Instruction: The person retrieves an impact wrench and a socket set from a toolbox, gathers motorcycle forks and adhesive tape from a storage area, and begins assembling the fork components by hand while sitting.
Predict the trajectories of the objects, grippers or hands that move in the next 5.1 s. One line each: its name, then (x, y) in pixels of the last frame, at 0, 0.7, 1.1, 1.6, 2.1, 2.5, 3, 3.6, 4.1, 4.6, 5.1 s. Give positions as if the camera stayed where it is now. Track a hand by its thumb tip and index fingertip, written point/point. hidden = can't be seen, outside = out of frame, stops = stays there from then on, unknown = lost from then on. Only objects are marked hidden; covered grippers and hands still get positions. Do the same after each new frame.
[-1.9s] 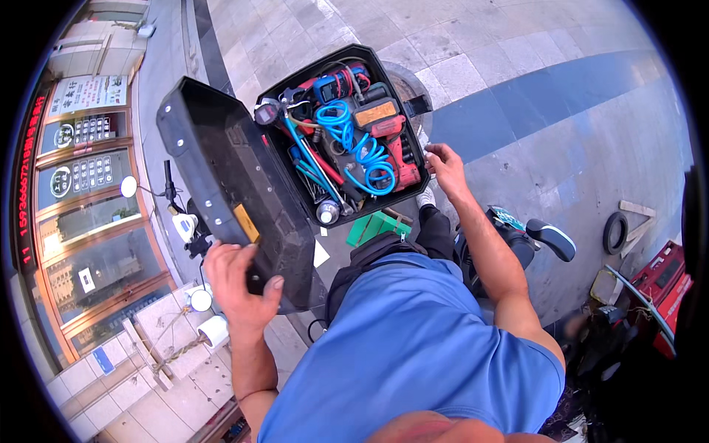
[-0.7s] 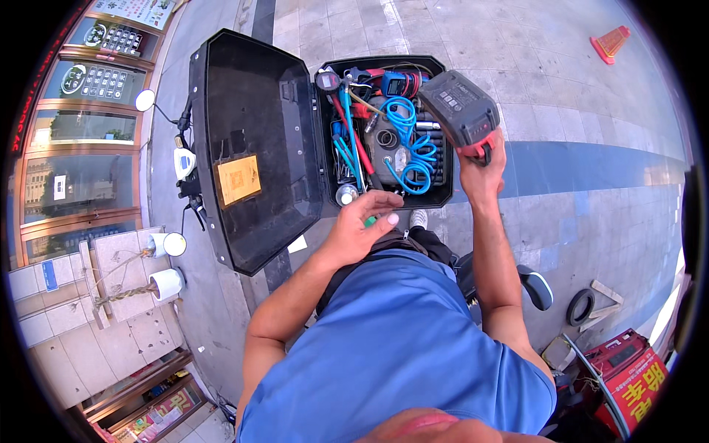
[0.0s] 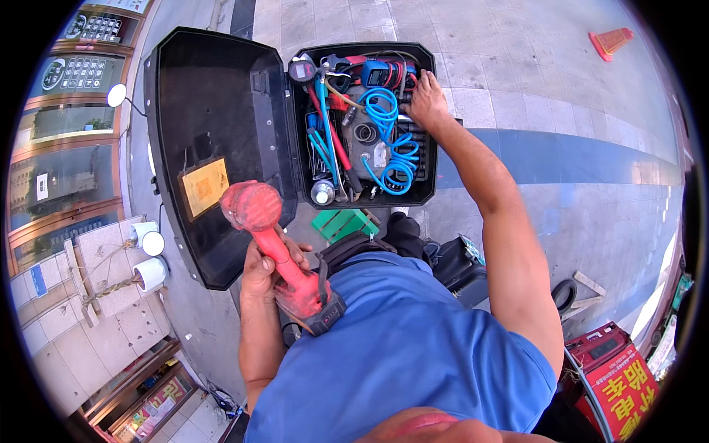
red cordless impact wrench: (279, 255) (282, 251) (287, 229) (305, 233) (371, 232) (367, 233) (331, 253) (305, 307) (259, 337) (239, 333) (234, 325)
green tray of sockets: (419, 150) (416, 148) (479, 153) (433, 213) (401, 186) (394, 191) (361, 245) (340, 274) (292, 306) (265, 301) (259, 293)
long red-handled tool: (333, 137) (333, 137) (333, 137) (333, 137) (333, 137) (333, 137) (333, 137) (333, 137) (333, 137) (324, 126) (326, 130)
left hand: (266, 262)/(281, 232) (283, 237)/(285, 195) (295, 215)/(296, 196) (315, 221)/(323, 205) (383, 223)/(394, 209) (392, 225)/(399, 213) (351, 265)/(361, 244) (322, 315)/(328, 293) (275, 346)/(277, 326) (254, 339)/(255, 322) (249, 329)/(250, 312)
right hand: (405, 106)/(420, 84) (414, 128)/(436, 107) (490, 126)/(501, 111) (445, 188)/(457, 171) (413, 179)/(428, 156) (430, 145)/(415, 131) (375, 212)/(361, 194) (314, 137)/(306, 120) (323, 142)/(319, 121) (320, 157)/(335, 129) (319, 154)/(342, 140)

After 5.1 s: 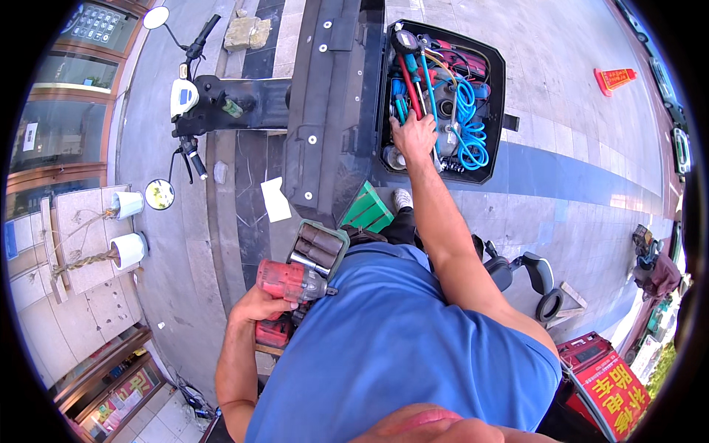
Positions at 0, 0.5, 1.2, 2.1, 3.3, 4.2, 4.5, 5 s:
red cordless impact wrench: (284, 299) (281, 300) (309, 294) (295, 303) (306, 304) stops
green tray of sockets: (312, 261) (308, 263) (339, 255) (322, 262) (330, 262) (335, 256) (333, 258) (331, 261)
long red-handled tool: (412, 97) (411, 88) (495, 97) (489, 105) stops
left hand: (295, 307)/(297, 286) (292, 310)/(293, 290) (322, 305)/(323, 283) (307, 311)/(308, 293) (319, 313)/(319, 292) (320, 309)/(321, 283) (320, 309)/(319, 288) (318, 313)/(318, 293)
right hand: (392, 121)/(415, 114) (403, 109)/(411, 105) (490, 116)/(488, 101) (395, 115)/(418, 110) (428, 122)/(444, 88) (407, 135)/(423, 105) (405, 139)/(419, 108) (400, 130)/(417, 98)

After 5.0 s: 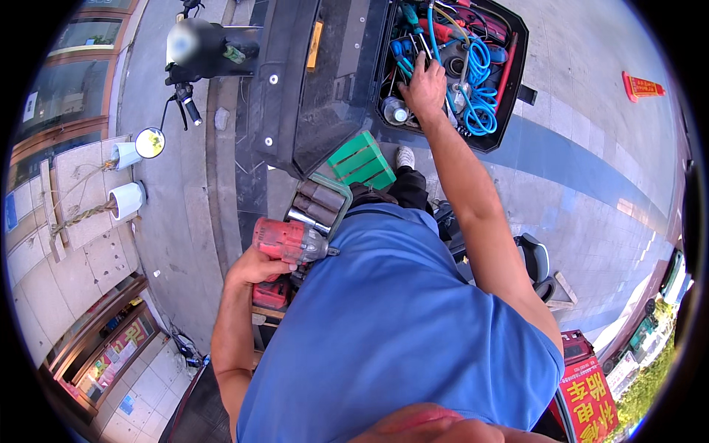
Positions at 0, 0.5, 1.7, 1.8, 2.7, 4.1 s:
red cordless impact wrench: (280, 257) (282, 257) (288, 265) (289, 266) (292, 269) (254, 319)
green tray of sockets: (312, 215) (315, 211) (305, 212) (305, 213) (293, 221) (215, 320)
left hand: (293, 269)/(296, 247) (294, 269)/(297, 246) (297, 274)/(297, 250) (298, 274)/(299, 252) (299, 278)/(299, 259) (244, 318)/(242, 314)
right hand: (404, 84)/(425, 54) (422, 90)/(429, 72) (427, 95)/(413, 77) (428, 98)/(415, 76) (433, 84)/(435, 80) (233, 204)/(238, 204)

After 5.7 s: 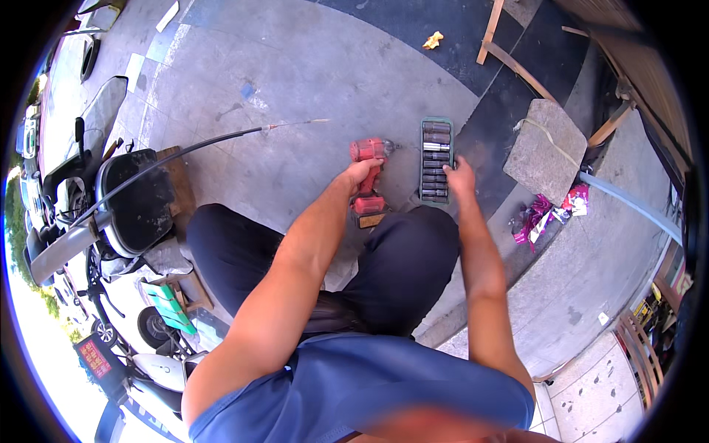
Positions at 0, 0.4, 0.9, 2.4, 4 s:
red cordless impact wrench: (368, 175) (368, 168) (269, 161) hidden hidden
green tray of sockets: (436, 159) (416, 124) (416, 124) hidden hidden
left hand: (380, 164)/(380, 167) (367, 168)/(366, 167) (165, 244)/(182, 232) unknown
right hand: (441, 164)/(448, 155) (412, 161)/(417, 141) (496, 186)/(499, 172) unknown

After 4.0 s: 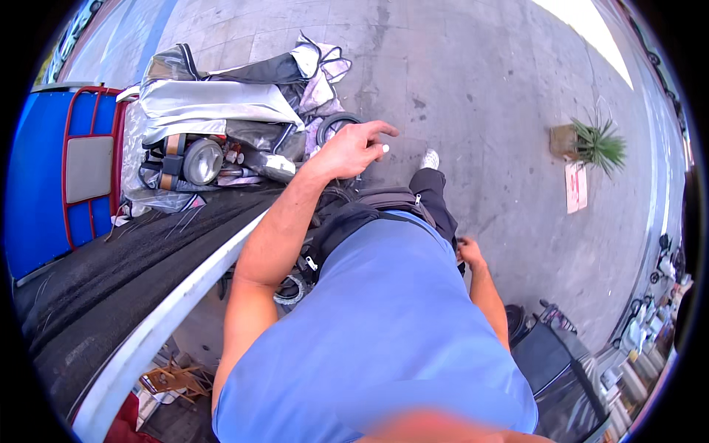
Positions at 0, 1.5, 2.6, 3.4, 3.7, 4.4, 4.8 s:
camouflage padded hinged seat: hidden (144, 159) (168, 134) (170, 131) (168, 130) (158, 149) (132, 154)
black motorcycle front fork: hidden hidden hidden hidden hidden (100, 111) (69, 84)
roll of yellowish packing tape: hidden hidden (155, 156) hidden hidden (94, 140) (70, 52)
blue cloth: hidden hidden (143, 168) (163, 168) (164, 167) (89, 145) (68, 77)
left hand: (377, 148)/(386, 134) (122, 89)/(121, 102) (156, 66)/(161, 77) (156, 65)/(165, 71) (155, 66)/(164, 73) (153, 72)/(154, 84) (123, 74)/(119, 87)
right hand: (457, 242)/(457, 236) outside (147, 146)/(141, 161) (177, 163)/(174, 163) (177, 161)/(177, 161) (90, 142)/(96, 147) (68, 59)/(68, 74)

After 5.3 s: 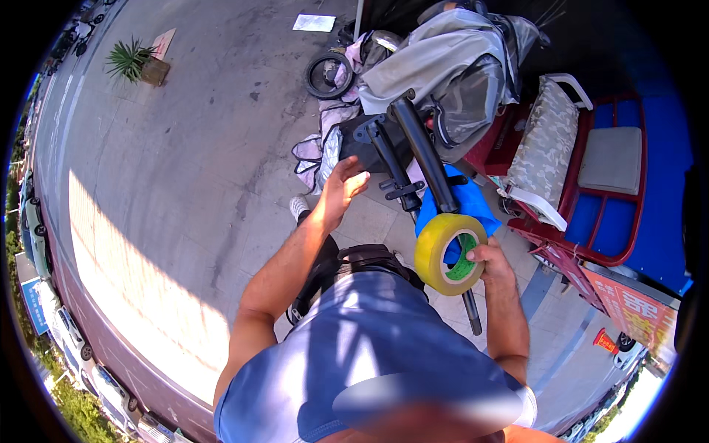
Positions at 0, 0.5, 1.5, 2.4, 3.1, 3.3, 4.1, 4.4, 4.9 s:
black motorcycle front fork: (421, 194) (214, 50) outside outside outside outside (617, 46) (622, 70) (614, 88)
roll of yellowish packing tape: (451, 254) (246, 74) outside outside outside outside (621, 51) (625, 75) (615, 92)
blue cloth: (456, 205) (245, 46) outside outside outside outside (625, 55) (629, 78) (621, 99)
left hand: (366, 173)/(363, 160) (195, 44)/(202, 49) outside outside outside outside (619, 44)/(616, 44) (623, 68)/(621, 68) (613, 85)/(612, 86)
right hand: (471, 257)/(460, 223) (264, 60)/(263, 61) outside outside outside outside (623, 54)/(621, 55) (627, 75)/(625, 78) (617, 93)/(616, 97)

